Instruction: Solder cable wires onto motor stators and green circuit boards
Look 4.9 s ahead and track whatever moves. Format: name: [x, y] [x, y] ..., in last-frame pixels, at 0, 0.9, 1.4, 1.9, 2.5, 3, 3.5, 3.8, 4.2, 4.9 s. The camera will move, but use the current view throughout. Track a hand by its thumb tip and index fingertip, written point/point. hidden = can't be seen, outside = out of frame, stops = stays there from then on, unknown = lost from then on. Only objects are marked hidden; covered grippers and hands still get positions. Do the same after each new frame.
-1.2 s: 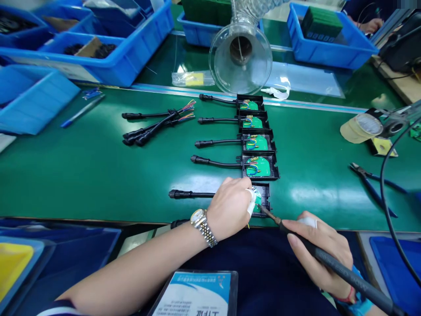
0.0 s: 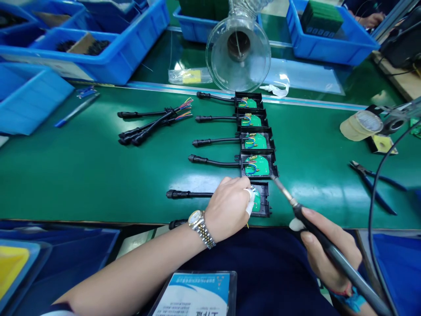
soldering iron: [322, 241] [295, 221] [295, 220] [330, 257] [320, 251] [319, 251] [327, 247] [299, 225] [294, 221] [293, 222]
left hand: [249, 199]/[246, 209] [251, 204]/[251, 207] [250, 202]/[251, 207] [249, 202]/[248, 208] [247, 202]/[246, 210] [246, 202]/[247, 210] [247, 201]/[248, 210] [247, 202]/[249, 209] [246, 202]/[253, 190] [238, 202]/[237, 205]
right hand: [299, 230]/[299, 213] [273, 220]/[280, 200] [273, 220]/[279, 200] [302, 235]/[297, 222] [292, 235]/[283, 224] [293, 235]/[283, 224] [306, 233]/[298, 219] [276, 222]/[280, 204] [272, 220]/[277, 198] [273, 221]/[276, 200]

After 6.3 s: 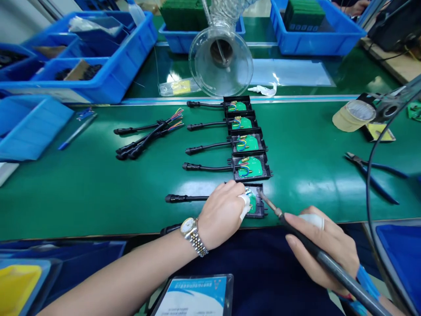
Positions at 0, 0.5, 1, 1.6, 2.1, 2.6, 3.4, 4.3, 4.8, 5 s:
soldering iron: [319, 255] [310, 253] [308, 251] [311, 251] [322, 251] [380, 207] [297, 149] [256, 123] [261, 138] [264, 136]
black housing with green circuit board and cables: [253, 201] [253, 200] [253, 200] [253, 201] [253, 201] [252, 202] [248, 204] [214, 94] [237, 101] [237, 102]
black housing with green circuit board and cable: [251, 167] [251, 167] [251, 167] [251, 167] [251, 167] [251, 167] [251, 167] [257, 189] [262, 209] [262, 208]
black housing with green circuit board and cable: [247, 142] [247, 142] [247, 142] [247, 142] [247, 142] [247, 142] [247, 142] [253, 158] [255, 176] [250, 173]
black housing with green circuit board and cable: [241, 123] [241, 123] [241, 123] [241, 123] [241, 123] [241, 123] [241, 123] [245, 136] [246, 149] [244, 148]
black housing with green circuit board and cable: [237, 105] [237, 105] [237, 105] [237, 105] [237, 105] [237, 105] [237, 105] [241, 115] [242, 125] [241, 123]
left hand: [247, 203]/[241, 209] [246, 204]/[241, 211] [245, 203]/[241, 210] [244, 203]/[242, 210] [244, 203]/[242, 211] [247, 202]/[244, 212] [225, 221]/[234, 196] [203, 109]/[201, 88] [219, 108]/[222, 92] [162, 104]/[167, 105]
right hand: [292, 233]/[285, 219] [284, 233]/[273, 225] [285, 232]/[272, 224] [285, 232]/[273, 224] [298, 233]/[286, 223] [341, 186]/[338, 173] [284, 153]/[285, 135] [253, 131]/[249, 109] [257, 143]/[253, 124] [254, 140]/[255, 120]

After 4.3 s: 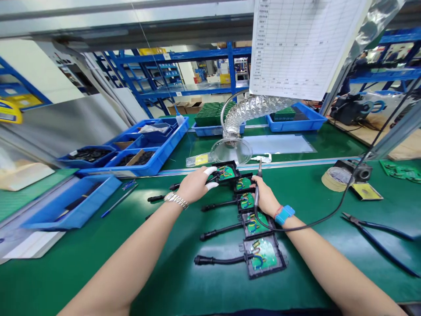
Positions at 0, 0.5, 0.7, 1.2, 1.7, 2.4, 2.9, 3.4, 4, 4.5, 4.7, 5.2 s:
soldering iron: [257, 189] [262, 202] [264, 202] [299, 286] [281, 282] [294, 285] [296, 283] [298, 285] [299, 282] [300, 290] [299, 293] outside
black housing with green circuit board and cables: [226, 173] [241, 172] stops
black housing with green circuit board and cable: [264, 255] [272, 283] [270, 282] [268, 280] [255, 271] [259, 283] [259, 283] [259, 283] [259, 283] [259, 283] [255, 275] [257, 276]
black housing with green circuit board and cable: [257, 224] [260, 245] [253, 242] stops
black housing with green circuit board and cable: [249, 201] [250, 215] [249, 216] stops
black housing with green circuit board and cable: [245, 183] [246, 194] stops
black cable with colored wires: hidden hidden hidden [167, 206] [154, 219] [228, 292] [232, 284] [235, 283] [243, 291] [219, 294] [197, 293] [206, 296]
left hand: [217, 183]/[216, 168] [228, 178]/[230, 167] [189, 182]/[191, 180] [190, 190]/[190, 185] [181, 211]/[183, 202] [248, 288]/[258, 277] [250, 285]/[252, 287] [250, 283]/[256, 290] [259, 294]/[261, 299] [245, 275]/[253, 266] [235, 266]/[239, 262] [245, 265]/[243, 267]
right hand: [256, 195]/[251, 179] [259, 207]/[254, 191] [257, 205]/[256, 190] [287, 309]/[281, 270] [266, 296]/[265, 266] [266, 282]/[273, 260] [269, 284]/[275, 260] [269, 283]/[275, 263] [273, 273]/[278, 254] [276, 285]/[276, 267] [282, 291]/[278, 268] [298, 313]/[289, 293]

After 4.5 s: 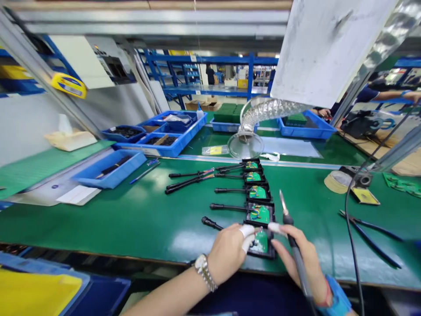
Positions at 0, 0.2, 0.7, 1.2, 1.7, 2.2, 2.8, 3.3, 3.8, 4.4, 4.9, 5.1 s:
soldering iron: [295, 248] [293, 256] [303, 272] [299, 274] [299, 275] [301, 269] [300, 268] [300, 268] [305, 267] [300, 265] [292, 255] [280, 253]
black cable with colored wires: [227, 248] [209, 245] [215, 251] stops
left hand: [250, 236]/[256, 233] [241, 231]/[244, 230] [248, 234]/[246, 237] [249, 233]/[246, 236] [248, 234]/[246, 236] stops
right hand: [275, 245]/[276, 230] [278, 255]/[277, 236] [290, 265]/[285, 248] [280, 258]/[271, 247] [280, 260]/[271, 247] [281, 256]/[273, 245] [281, 256]/[273, 244] [281, 257]/[273, 244] [287, 257]/[278, 243] [282, 255]/[274, 244] [273, 256]/[275, 233] [261, 266]/[267, 233]

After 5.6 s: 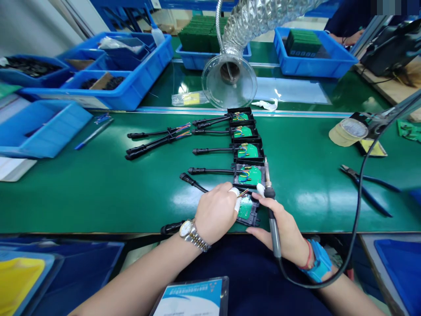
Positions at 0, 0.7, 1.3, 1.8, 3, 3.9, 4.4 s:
soldering iron: [273, 219] [277, 222] [278, 220] [278, 219] [304, 251] [297, 242] [296, 239]
black cable with colored wires: [195, 220] [207, 218] [211, 214] [214, 215] [218, 213] stops
left hand: [234, 199]/[234, 203] [240, 199]/[243, 199] [239, 194]/[244, 190] [241, 200]/[245, 200] stops
right hand: [252, 229]/[258, 199] [254, 229]/[263, 199] [256, 226]/[264, 196] [256, 225]/[263, 196] [279, 230]/[276, 215] [274, 224]/[266, 213] [274, 223]/[266, 213]

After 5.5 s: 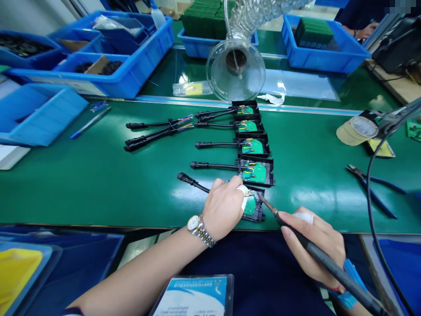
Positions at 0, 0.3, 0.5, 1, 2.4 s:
soldering iron: [312, 249] [302, 230] [282, 219] stops
right hand: [288, 227]/[279, 216] [278, 220]/[278, 204] [260, 225]/[268, 196] stops

